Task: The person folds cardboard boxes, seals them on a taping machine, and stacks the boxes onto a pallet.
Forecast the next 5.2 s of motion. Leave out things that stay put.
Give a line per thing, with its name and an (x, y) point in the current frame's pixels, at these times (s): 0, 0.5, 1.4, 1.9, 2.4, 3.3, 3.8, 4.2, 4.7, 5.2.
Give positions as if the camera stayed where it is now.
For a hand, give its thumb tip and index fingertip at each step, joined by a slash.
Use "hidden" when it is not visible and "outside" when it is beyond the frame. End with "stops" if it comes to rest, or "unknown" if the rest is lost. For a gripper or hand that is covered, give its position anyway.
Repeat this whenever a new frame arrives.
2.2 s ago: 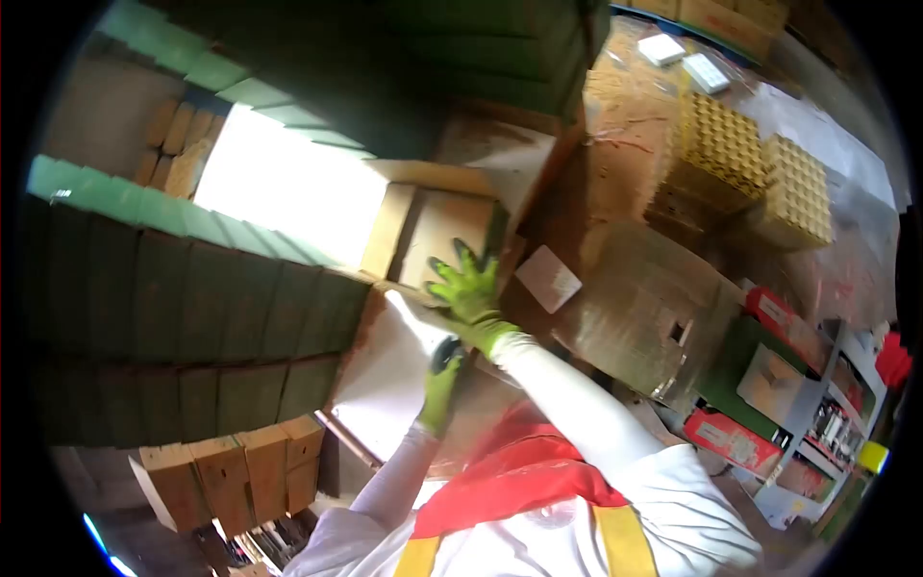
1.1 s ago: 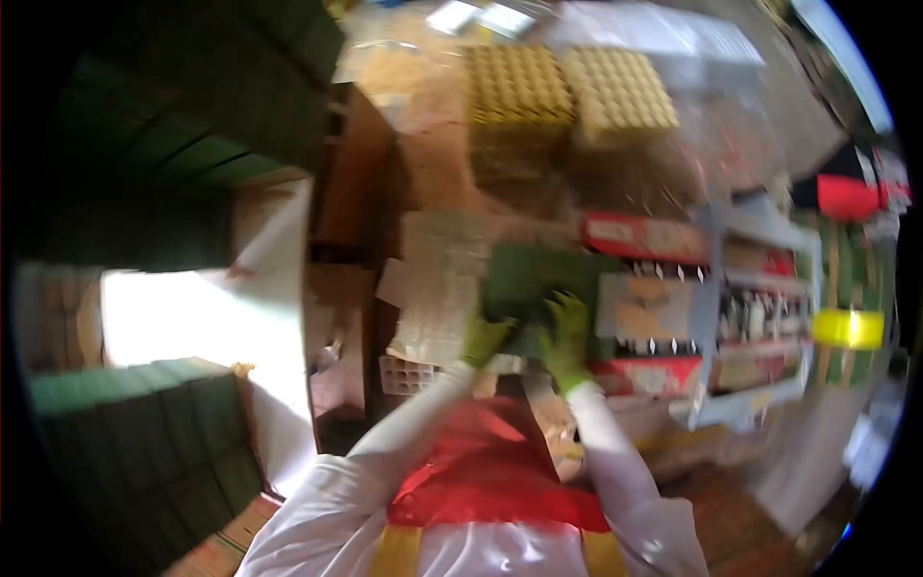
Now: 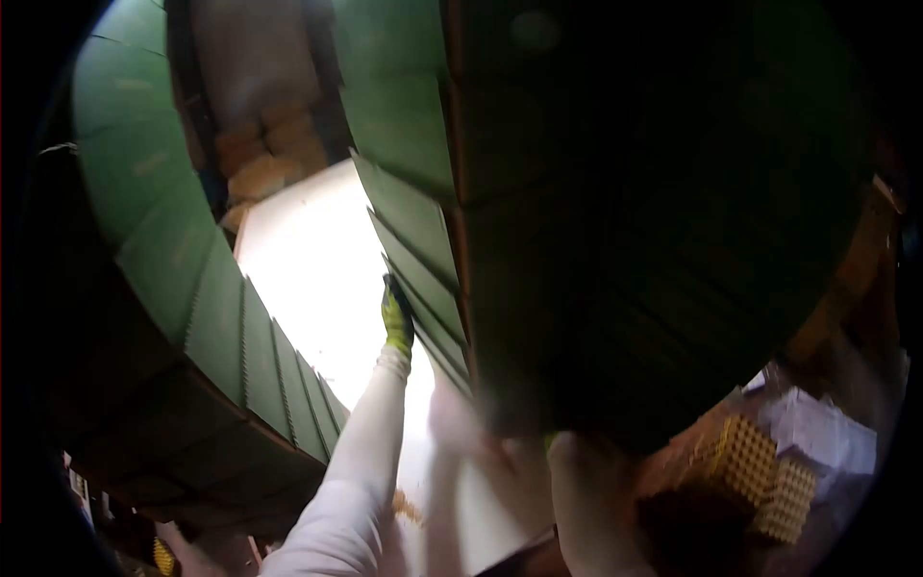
green cardboard box: hidden hidden outside (700, 563) (700, 563) (700, 563) (700, 563) hidden outside outside
green cardboard box: (476, 43) (503, 67) (607, 187) (617, 536) stops
green cardboard box: (476, 159) (480, 173) (565, 372) (575, 406) stops
green cardboard box: (483, 252) (486, 268) (545, 458) (540, 463) stops
green cardboard box: (487, 310) (489, 332) (531, 476) stops
green cardboard box: (490, 351) (492, 377) (524, 503) stops
green cardboard box: (493, 379) (496, 410) (519, 519) (523, 510) stops
green cardboard box: (496, 402) (496, 433) (515, 530) (521, 518) stops
green cardboard box: (498, 421) (495, 452) (511, 538) (521, 525) stops
left hand: (387, 279)/(393, 270) (369, 306)/(387, 298) (388, 446)/(414, 428) unknown
right hand: (549, 388)/(556, 376) (546, 418)/(554, 409) (670, 505)/(686, 479) unknown

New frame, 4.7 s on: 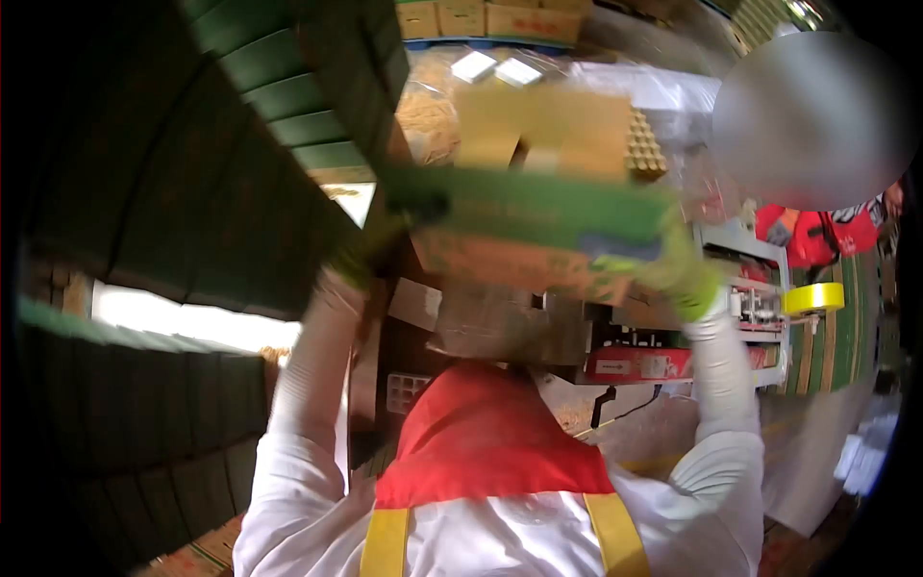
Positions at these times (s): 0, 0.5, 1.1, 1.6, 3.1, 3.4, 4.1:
green cardboard box: (534, 224) (536, 296) hidden hidden hidden hidden hidden
green cardboard box: (94, 166) (94, 166) hidden (379, 160) (692, 331) (692, 331) hidden
green cardboard box: (180, 202) (180, 202) (180, 202) hidden (135, 92) (477, 193) (526, 279)
left hand: (418, 208)/(444, 182) (507, 302)/(484, 276) (217, 204)/(169, 153) (126, 223)/(145, 144) (165, 254)/(153, 227) (310, 262)/(329, 223) (499, 305)/(484, 275)
right hand: (609, 247)/(600, 203) (547, 275)/(555, 251) unknown

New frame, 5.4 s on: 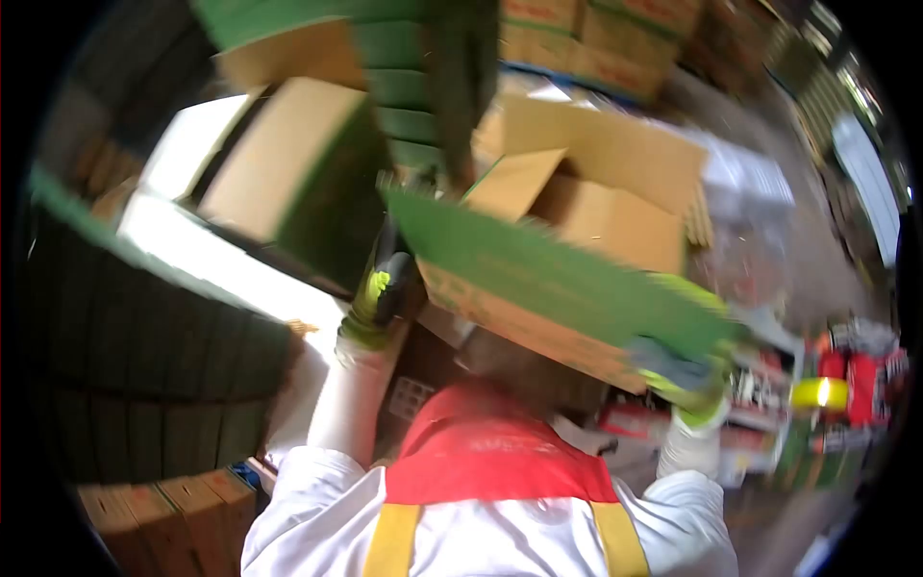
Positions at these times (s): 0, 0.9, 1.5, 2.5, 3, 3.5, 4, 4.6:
green cardboard box: (555, 260) (637, 346) (693, 421) hidden hidden hidden hidden hidden
green cardboard box: (267, 166) (267, 166) (407, 195) (679, 376) (679, 376) (679, 376) hidden hidden
green cardboard box: (335, 216) (335, 216) (335, 216) (335, 216) (372, 193) (585, 333) (628, 342) (655, 369)
green cardboard box: (338, 256) (338, 256) (338, 256) (338, 256) (338, 256) (338, 256) (338, 256) (353, 212)
left hand: (424, 271)/(427, 230) (575, 360)/(571, 335) (364, 281)/(354, 251) (557, 361)/(555, 350) (389, 317)/(381, 286) (538, 341)/(524, 316) (580, 356)/(560, 334) (398, 318)/(393, 300)
right hand: (630, 340)/(643, 299) (587, 332)/(608, 309) (476, 319)/(483, 269) (547, 328)/(580, 290) (416, 305)/(411, 274) (605, 388)/(611, 362) (598, 360)/(614, 343) (362, 285)/(367, 260)

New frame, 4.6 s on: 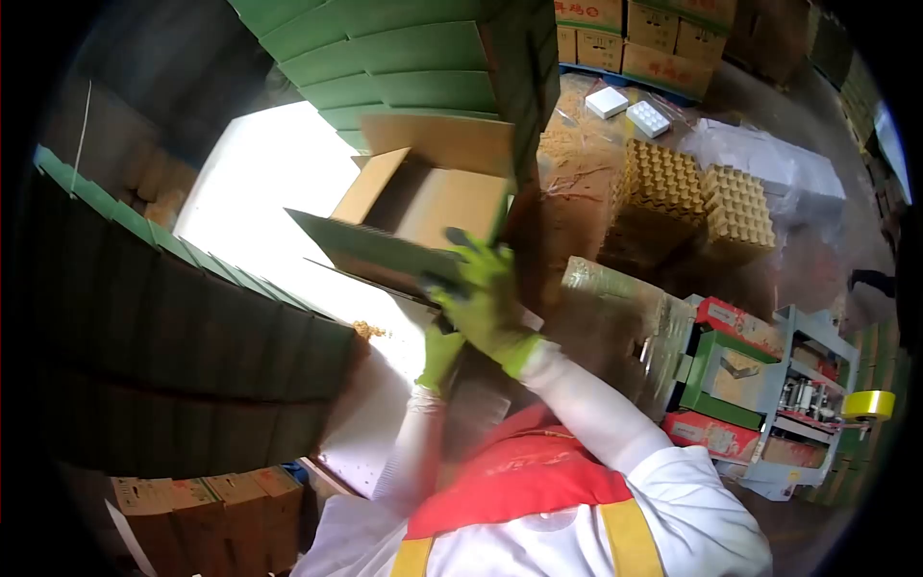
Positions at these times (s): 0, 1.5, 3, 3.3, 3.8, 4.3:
green cardboard box: (418, 216) (724, 369) hidden hidden hidden hidden
green cardboard box: (389, 284) (426, 231) (726, 351) (726, 351) hidden hidden
green cardboard box: hidden hidden (426, 247) (570, 308) (641, 349) (693, 357)
left hand: (467, 323)/(462, 305) (481, 343)/(463, 316) (405, 348)/(378, 337) (526, 363)/(524, 329) (618, 347)/(597, 321) (635, 374)/(626, 348)
right hand: (435, 289)/(440, 264) (418, 301)/(418, 275) (440, 310)/(437, 291) (612, 375)/(607, 357) (649, 333)/(666, 314) (652, 352)/(665, 335)

